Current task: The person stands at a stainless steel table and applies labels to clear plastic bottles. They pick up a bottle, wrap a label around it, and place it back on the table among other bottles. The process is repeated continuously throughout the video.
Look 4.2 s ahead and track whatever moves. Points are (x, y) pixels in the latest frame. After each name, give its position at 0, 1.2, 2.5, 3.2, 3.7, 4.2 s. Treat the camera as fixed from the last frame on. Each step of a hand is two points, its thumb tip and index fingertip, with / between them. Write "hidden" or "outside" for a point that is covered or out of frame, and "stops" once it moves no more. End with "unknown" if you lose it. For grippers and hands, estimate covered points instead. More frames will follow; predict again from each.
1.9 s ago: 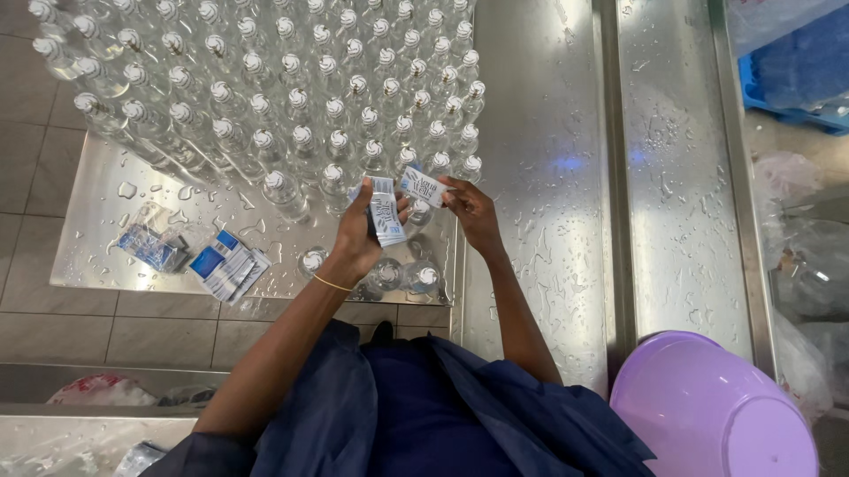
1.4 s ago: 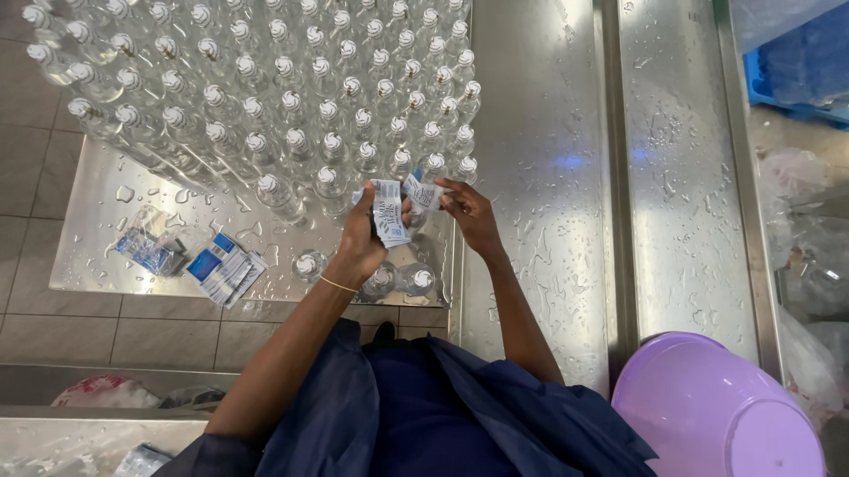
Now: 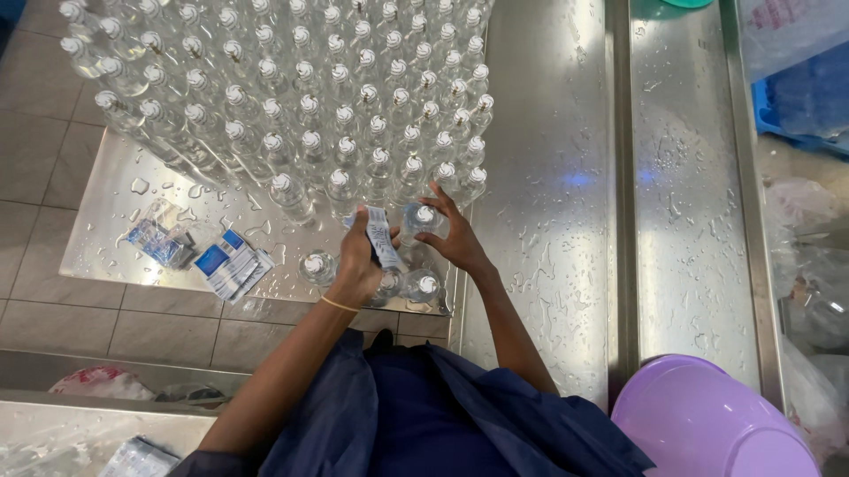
stack of white printed labels: (381, 237) (376, 271) (322, 293) (303, 307) (266, 224) (273, 215)
clear plastic bottle with white cap: (422, 219) (499, 230) (494, 257) (603, 372) stops
blue and white sleeve label: (422, 221) (481, 235) (477, 258) (464, 258) stops
left hand: (360, 215)/(379, 219) (362, 238)/(396, 243) (296, 264)/(332, 258) (271, 282)/(309, 270) (230, 203)/(271, 188) (239, 193)/(278, 180)
right hand: (413, 237)/(434, 182) (468, 249)/(493, 229) (463, 264)/(507, 247) (464, 274)/(505, 234) (396, 338)/(392, 294) (381, 326)/(378, 309)

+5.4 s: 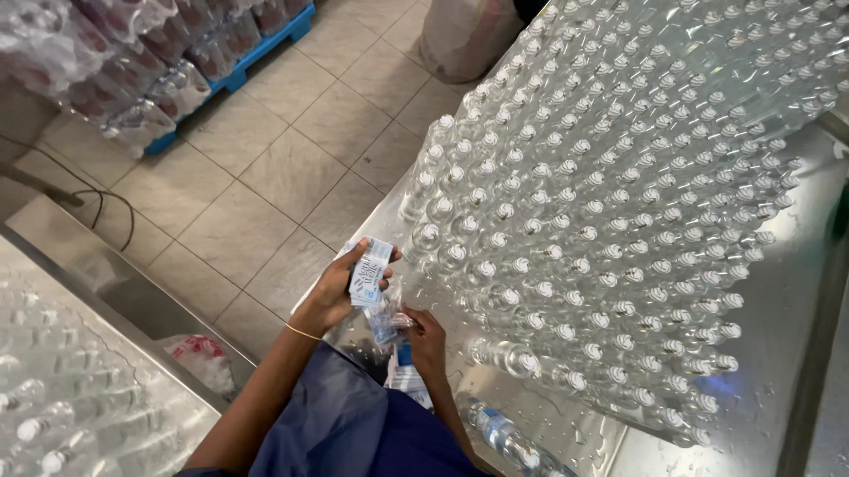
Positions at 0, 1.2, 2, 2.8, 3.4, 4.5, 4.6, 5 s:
stack of white printed labels: (370, 273) (474, 311) (419, 327) (443, 317) (440, 313) (461, 327) (462, 337) (489, 402)
stack of blue barcode labels: (406, 371) (406, 371) (406, 371) (539, 298) (534, 293) (538, 311) (548, 339) outside
clear plastic packet of labels: (385, 321) (531, 335) (446, 299) (507, 301) (501, 302) (519, 337) (520, 357) (544, 446)
left hand: (364, 237)/(394, 249) (480, 287)/(497, 287) (433, 321)/(435, 338) (456, 298)/(471, 307) (457, 293)/(470, 304) (483, 308)/(488, 324) (487, 321)/(489, 336) (520, 396)/(516, 411)
right hand: (412, 328)/(400, 309) (516, 286)/(500, 298) (445, 297)/(437, 286) (540, 289)/(578, 316) (534, 289)/(568, 302) (552, 313)/(553, 317) (566, 342)/(566, 338) outside

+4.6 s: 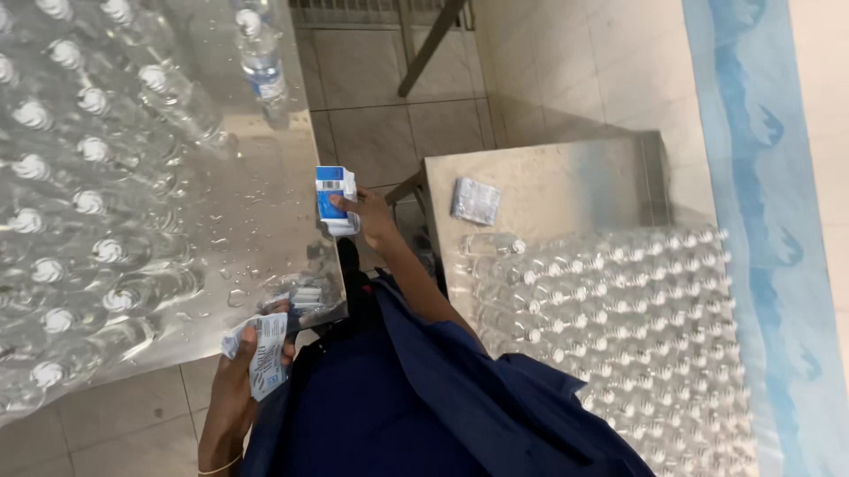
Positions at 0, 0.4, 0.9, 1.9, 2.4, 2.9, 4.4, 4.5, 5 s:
stack of white printed labels: (267, 354) (345, 339) (421, 240) (539, 172) (475, 216) (253, 379) (259, 311) (252, 318) (276, 359)
stack of blue barcode labels: (337, 200) (485, 216) (538, 209) (535, 232) (524, 225) stops
clear plastic packet of labels: (302, 298) (386, 295) (445, 212) (524, 197) (515, 188) stops
left hand: (249, 327)/(283, 308) (343, 311)/(368, 302) (423, 214)/(439, 213) (555, 168)/(539, 181) (488, 184)/(502, 204) (226, 360)/(263, 334) (214, 299)/(253, 264) (210, 302)/(253, 270) (254, 335)/(284, 324)
right hand: (331, 199)/(334, 189) (480, 220)/(480, 203) (535, 208)/(539, 205) (552, 246)/(558, 234) (536, 225)/(536, 204) (299, 223)/(291, 205) (254, 229)/(266, 189) (266, 244)/(282, 189) (264, 343)/(250, 306)

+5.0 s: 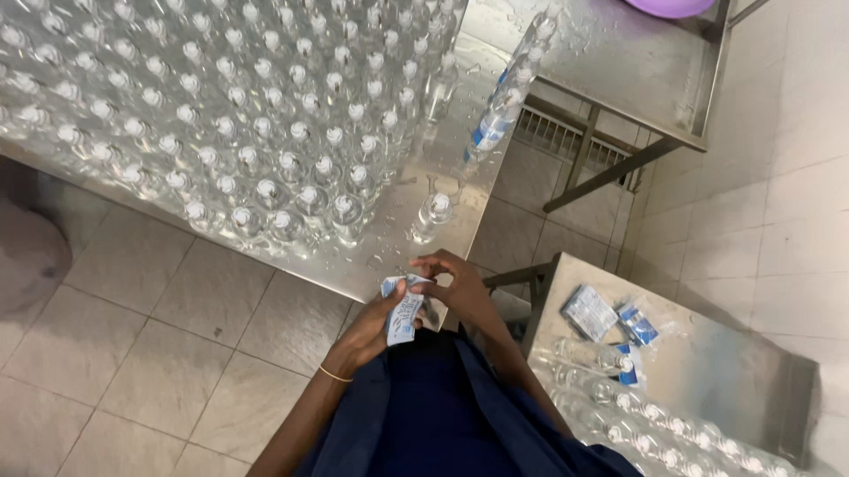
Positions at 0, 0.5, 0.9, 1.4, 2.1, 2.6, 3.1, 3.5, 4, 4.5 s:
stack of white printed labels: (405, 310) (401, 313) (407, 298) (413, 253) (426, 232) (424, 226) (421, 225) (418, 224) (409, 214) (404, 209)
blue and white sleeve label: hidden hidden (422, 259) (434, 212) (442, 200) (444, 200) (443, 199) (446, 200) (438, 206) (438, 206)
left hand: (407, 280)/(423, 290) (397, 277)/(423, 291) (394, 260)/(424, 274) (410, 219)/(426, 235) (420, 200)/(439, 207) (418, 199)/(434, 202) (418, 195)/(432, 199) (418, 194)/(433, 203) (417, 190)/(424, 208) (415, 195)/(412, 212)
right hand: (408, 291)/(413, 260) (411, 286)/(414, 259) (435, 244)/(431, 234) (444, 192)/(438, 189) (463, 189)/(456, 187) (464, 194)/(458, 188) (463, 194)/(457, 188) (461, 196)/(457, 187) (453, 212)/(445, 190) (450, 215)/(448, 183)

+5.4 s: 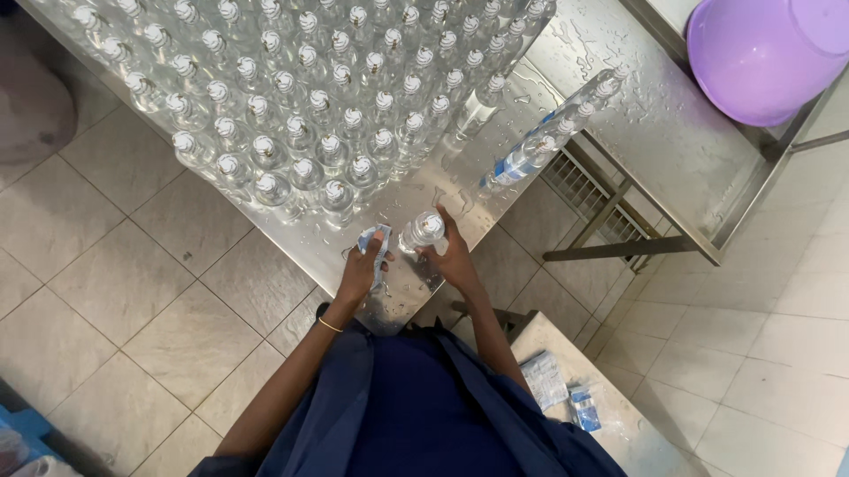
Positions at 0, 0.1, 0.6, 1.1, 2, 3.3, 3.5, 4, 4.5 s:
stack of white printed labels: (377, 252) (366, 257) (345, 274) (346, 277) (348, 279) (315, 310) (323, 300) (374, 286) (379, 312)
clear plastic bottle with white cap: (422, 232) (422, 234) (422, 232) (423, 232) (424, 234) (507, 186) stops
blue and white sleeve label: (415, 240) (414, 241) (412, 241) (412, 241) (414, 241) (494, 193) stops
clear plastic bottle with white cap: (480, 107) (480, 107) (480, 107) (480, 107) (480, 107) (477, 115) (457, 162) (416, 240) (417, 237)
left hand: (376, 237)/(390, 237) (366, 241)/(380, 241) (343, 252)/(358, 254) (343, 256)/(360, 257) (344, 256)/(362, 260) (296, 285)/(322, 273) (306, 273)/(339, 270) (371, 257)/(398, 259) (401, 289)/(413, 297)
right hand: (412, 248)/(441, 202) (409, 253)/(436, 208) (411, 251)/(426, 226) (405, 258)/(423, 224) (412, 244)/(447, 213) (455, 121)/(499, 114) (438, 171)/(461, 157) (410, 258)/(441, 225) (399, 292)/(403, 264)

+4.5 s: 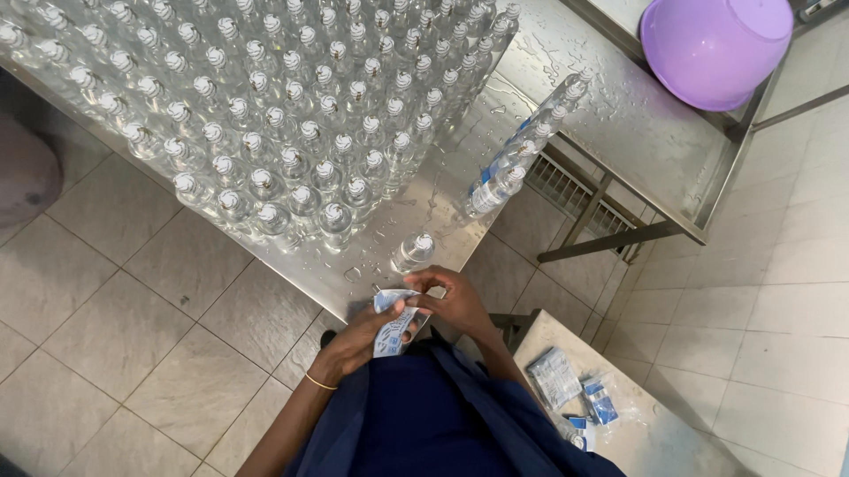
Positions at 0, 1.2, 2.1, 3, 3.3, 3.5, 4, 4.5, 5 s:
stack of white printed labels: (391, 322) (388, 276) (390, 268) (379, 266) (373, 275) (364, 288) (348, 306) (344, 314) (353, 312)
clear plastic bottle with white cap: (414, 253) (414, 253) (414, 253) (414, 253) (415, 250) (412, 253) (411, 252) (411, 253) (456, 227)
blue and white sleeve label: hidden (427, 231) (424, 242) (418, 246) (413, 255) (406, 259) (404, 258) (404, 259) (446, 234)
left hand: (410, 297)/(422, 304) (372, 248)/(401, 248) (372, 239)/(406, 238) (368, 239)/(396, 247) (359, 251)/(385, 252) (349, 262)/(375, 261) (330, 279)/(358, 278) (326, 286)/(354, 285) (340, 284)/(367, 283)
right hand: (407, 301)/(408, 274) (446, 222)/(446, 213) (443, 235)/(440, 228) (417, 262)/(429, 213) (415, 269)/(427, 219) (409, 271)/(419, 225) (406, 274)/(417, 241) (402, 278)/(419, 237) (441, 238)/(476, 215)

